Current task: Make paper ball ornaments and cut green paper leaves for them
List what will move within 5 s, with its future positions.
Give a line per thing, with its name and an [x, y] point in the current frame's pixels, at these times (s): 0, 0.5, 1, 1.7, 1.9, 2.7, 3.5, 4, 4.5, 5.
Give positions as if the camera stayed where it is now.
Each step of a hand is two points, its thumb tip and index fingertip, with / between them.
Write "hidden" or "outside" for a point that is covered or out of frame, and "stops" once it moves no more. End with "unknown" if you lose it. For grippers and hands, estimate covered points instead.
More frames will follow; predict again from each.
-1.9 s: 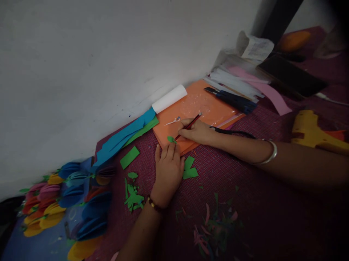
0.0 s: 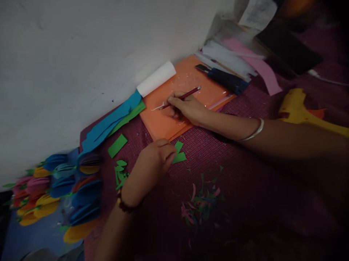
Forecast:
red pencil: [181, 98] [181, 99] [179, 99] [179, 99] [179, 105] [176, 111] [176, 113] [174, 115] [176, 115] [179, 112]
small green paper rectangle: [178, 147] [179, 147] [180, 146] [172, 145] [161, 134] [160, 128] stops
left hand: [175, 154]/[176, 157] [175, 148]/[175, 151] [178, 153]/[179, 153] [173, 147]/[171, 146] [162, 136]/[157, 128] [166, 139]/[165, 134] [164, 140]/[163, 138] stops
right hand: [166, 98]/[168, 106] [166, 99]/[167, 107] [166, 101]/[167, 107] [166, 101]/[168, 107] [164, 106]/[165, 112] [167, 116]/[169, 120] [168, 119]/[170, 122] [165, 119]/[167, 124] [167, 121]/[169, 123] [170, 118]/[171, 122]

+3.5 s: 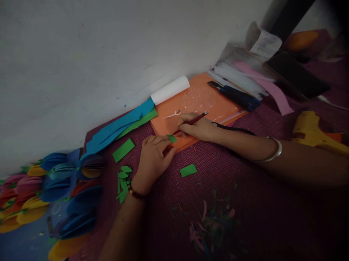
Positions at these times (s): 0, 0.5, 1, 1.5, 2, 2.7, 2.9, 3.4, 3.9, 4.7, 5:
red pencil: [190, 123] [189, 124] [190, 125] [193, 122] [190, 124] [192, 123] [193, 123] [190, 125] [192, 122] [194, 117] [200, 104]
left hand: [175, 148]/[173, 146] [175, 149]/[173, 146] [175, 149]/[173, 145] [175, 149]/[173, 146] [175, 150]/[174, 144] [175, 149]/[174, 145] [175, 149]/[174, 145] [174, 150]/[173, 144] [175, 150]/[174, 145] [172, 145]/[173, 145] [165, 140]/[171, 134]
right hand: [181, 128]/[183, 131] [179, 128]/[181, 132] [181, 129]/[183, 132] [183, 127]/[185, 131] [180, 128]/[182, 131] [182, 127]/[184, 130] [183, 128]/[186, 132] [180, 128]/[182, 132] [182, 127]/[184, 132] [182, 119]/[183, 121] [192, 108]/[189, 109]

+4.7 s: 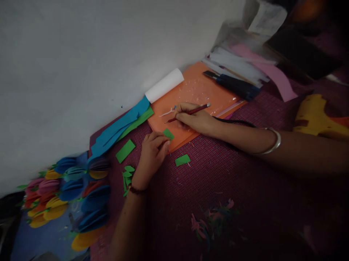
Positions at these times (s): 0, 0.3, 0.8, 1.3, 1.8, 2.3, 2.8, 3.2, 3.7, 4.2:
red pencil: [189, 113] [194, 99] [188, 104] [183, 109] [185, 115] [167, 121] [163, 117] [185, 116] [184, 119] [187, 117]
left hand: [170, 142]/[171, 142] [163, 138]/[169, 132] [171, 138]/[169, 135] [171, 135]/[169, 133] [168, 140]/[158, 139] [156, 145]/[158, 142] [175, 151]/[172, 140] stops
right hand: [177, 116]/[178, 119] [186, 104]/[183, 106] [180, 112]/[180, 113] [178, 115]/[177, 118] [170, 119]/[171, 122] [172, 126]/[166, 127] [163, 125]/[159, 123] [175, 121]/[177, 123] [175, 123]/[177, 125] [178, 123]/[180, 125]

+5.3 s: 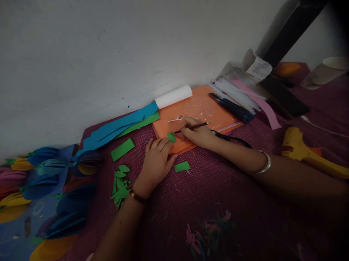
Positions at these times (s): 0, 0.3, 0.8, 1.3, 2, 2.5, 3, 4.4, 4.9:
red pencil: [193, 128] [194, 128] [190, 130] [192, 130] [199, 119] [196, 120] [178, 134] [172, 140] [172, 140]
small green paper rectangle: [172, 138] [172, 137] [171, 138] [172, 137] [172, 138] [169, 139] [169, 141] [209, 243] [197, 230]
left hand: [175, 155]/[174, 146] [175, 155]/[174, 146] [175, 155]/[175, 146] [175, 155]/[174, 146] [165, 143]/[171, 137] [165, 140]/[168, 140] [169, 143]/[168, 144] [207, 252]/[199, 241] [197, 230]/[191, 216]
right hand: [183, 130]/[185, 132] [184, 131]/[187, 133] [180, 132]/[182, 135] [183, 133]/[185, 136] [188, 120]/[190, 122] [186, 120]/[186, 123] [183, 129]/[173, 126] [203, 218]/[194, 213] [196, 216]/[194, 207]

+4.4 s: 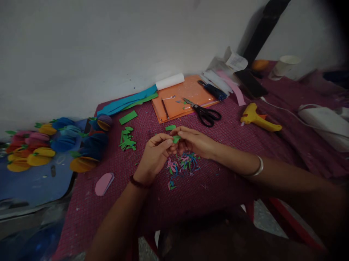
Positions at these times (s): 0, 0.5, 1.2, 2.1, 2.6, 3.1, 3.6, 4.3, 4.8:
left hand: [174, 141]/[172, 141] [172, 139]/[170, 136] [173, 139]/[173, 140] [172, 138]/[170, 139] [174, 141]/[171, 136] [174, 144]/[177, 140] [170, 140]/[171, 141] [173, 142]/[172, 146] [162, 136]/[167, 135]
right hand: [176, 135]/[172, 137] [172, 132]/[173, 136] [174, 131]/[173, 134] [179, 137]/[175, 136] [176, 136]/[178, 135] [178, 137]/[178, 136] [179, 138]/[179, 133] [179, 136]/[182, 137] [181, 134]/[185, 133]

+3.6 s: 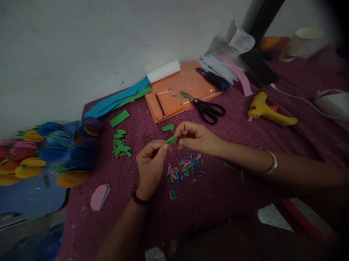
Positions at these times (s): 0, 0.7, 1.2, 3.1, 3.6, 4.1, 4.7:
small green paper rectangle: [171, 140] [173, 143] [175, 142] hidden [133, 83] [132, 69] [137, 76]
black-handled scissors: [201, 106] [201, 106] [201, 106] [198, 102] [201, 98] [188, 97] [165, 96]
left hand: [168, 146]/[169, 148] [171, 148]/[170, 153] [158, 142]/[163, 140] unknown
right hand: [178, 144]/[178, 138] [178, 141]/[182, 141] [180, 138]/[185, 137] [200, 114]/[197, 112] [207, 108]/[202, 97] unknown

